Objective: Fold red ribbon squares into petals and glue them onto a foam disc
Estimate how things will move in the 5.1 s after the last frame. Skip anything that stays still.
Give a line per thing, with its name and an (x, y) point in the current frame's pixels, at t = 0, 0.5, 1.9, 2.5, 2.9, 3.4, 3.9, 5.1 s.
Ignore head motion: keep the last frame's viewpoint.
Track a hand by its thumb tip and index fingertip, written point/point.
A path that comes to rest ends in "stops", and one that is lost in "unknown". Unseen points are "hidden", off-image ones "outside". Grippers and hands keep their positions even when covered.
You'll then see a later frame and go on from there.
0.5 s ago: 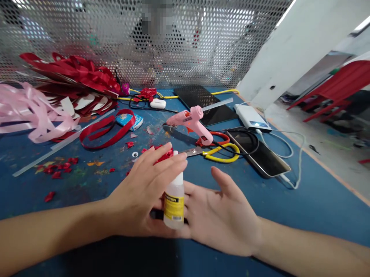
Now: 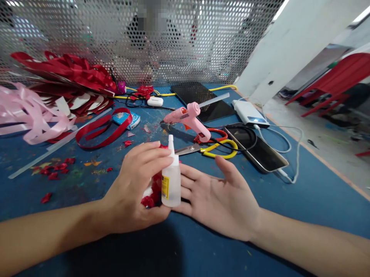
small glue bottle with yellow label: (171, 179) (167, 175) (127, 141) (44, 119) (45, 123) stops
white foam disc with red petals: (149, 190) (149, 190) (149, 190) (149, 190) (149, 190) (149, 190) (149, 190) (140, 205)
left hand: (165, 193)/(174, 160) (162, 190)/(165, 150) (117, 161)/(90, 130) (34, 121)/(19, 102) (57, 193)/(61, 161) (66, 174)/(78, 166) (86, 174)/(92, 163) (120, 252)/(133, 244)
right hand: (210, 153)/(170, 164) (210, 154)/(176, 158) (199, 168)/(185, 179) (184, 182)/(179, 193) (191, 181)/(184, 197) (199, 182)/(194, 207) (202, 184)/(196, 205) (198, 153)/(216, 175)

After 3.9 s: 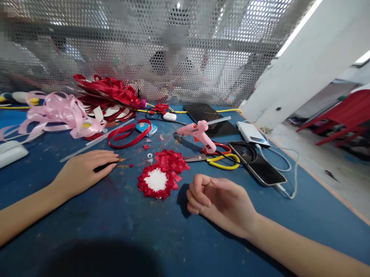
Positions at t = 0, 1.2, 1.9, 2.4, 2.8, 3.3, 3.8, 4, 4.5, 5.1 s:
white foam disc with red petals: (156, 181) (158, 196) (155, 202) stops
small red ribbon piece: (146, 146) (146, 146) (146, 146) (146, 146) (146, 146) (146, 146) (144, 150) (144, 152) (141, 157) (137, 161)
left hand: (116, 167)/(118, 160) (144, 225)/(152, 223) (129, 163)/(132, 162) (128, 162)/(130, 163) (124, 157)/(122, 161) (137, 165)/(140, 153) (135, 144)/(134, 144) (133, 143)/(129, 141) (142, 159)/(142, 150) (136, 148)/(142, 156)
right hand: (209, 178)/(205, 191) (206, 158)/(219, 177) (204, 156)/(218, 175) (204, 157)/(217, 176) stops

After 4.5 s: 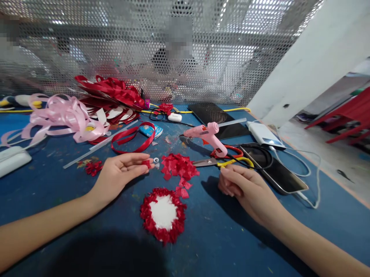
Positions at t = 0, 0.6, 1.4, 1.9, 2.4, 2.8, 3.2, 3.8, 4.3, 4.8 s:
left hand: (148, 167)/(148, 156) (142, 155)/(148, 163) (145, 187)/(157, 162) (154, 128)/(161, 126) (172, 126)/(168, 130) (170, 127)/(173, 121) (169, 127)/(171, 121) (124, 172)/(125, 171) (124, 174)/(123, 175) (124, 189)/(115, 196)
right hand: (219, 166)/(235, 187) (218, 166)/(234, 189) (219, 167)/(235, 189) (219, 166)/(234, 186) (220, 168)/(233, 186) (220, 170)/(233, 188) (220, 174)/(233, 191) (218, 173)/(229, 189) (209, 175)/(221, 191) (155, 141)/(158, 135)

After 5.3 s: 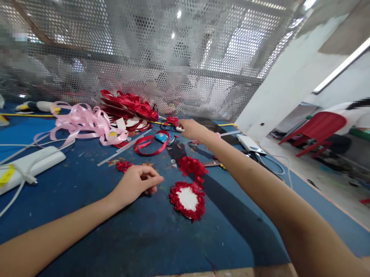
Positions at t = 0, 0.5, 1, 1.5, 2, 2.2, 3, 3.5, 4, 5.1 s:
left hand: (163, 177)/(159, 182) (163, 180)/(159, 183) (162, 175)/(155, 178) (160, 171)/(149, 182) (157, 167)/(149, 170) (158, 166)/(150, 174) (169, 164)/(164, 168) (181, 153)/(177, 155) (177, 145)/(170, 155) (180, 156)/(176, 150)
right hand: (184, 131)/(179, 129) (180, 139)/(177, 133) (184, 117)/(183, 114) (196, 102)/(195, 102) (272, 100)/(271, 99) (252, 136)/(253, 136) (238, 142)/(235, 144) (230, 147)/(228, 149) (228, 147)/(227, 150) (228, 150)/(226, 152)

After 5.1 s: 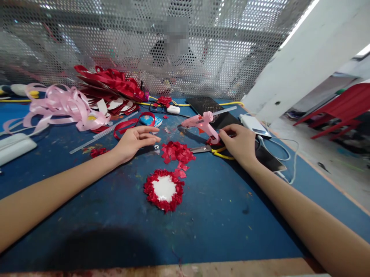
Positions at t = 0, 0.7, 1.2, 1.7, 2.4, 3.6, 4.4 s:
pink hot glue gun: (202, 123) (202, 123) (202, 123) (202, 123) (202, 123) (223, 115) (206, 124)
left hand: (158, 140)/(157, 133) (156, 138)/(143, 133) (159, 143)/(149, 142) (158, 143)/(150, 141) (165, 147)/(166, 147) (168, 143)/(167, 143) (157, 135)/(160, 133)
right hand: (222, 131)/(220, 133) (241, 140)/(241, 135) (239, 146)/(241, 140) (239, 145)/(242, 144) (237, 139)/(237, 137) (222, 134)/(225, 126) (222, 135)/(223, 130)

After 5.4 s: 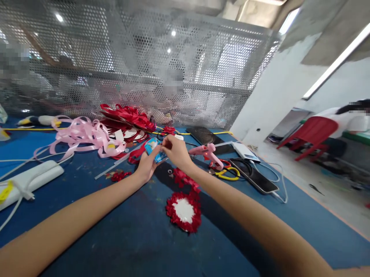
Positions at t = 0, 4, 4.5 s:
small blue packet: (154, 149) (195, 142) (195, 142)
left hand: (161, 145)/(159, 145) (175, 144)/(175, 136) (168, 196)/(173, 190)

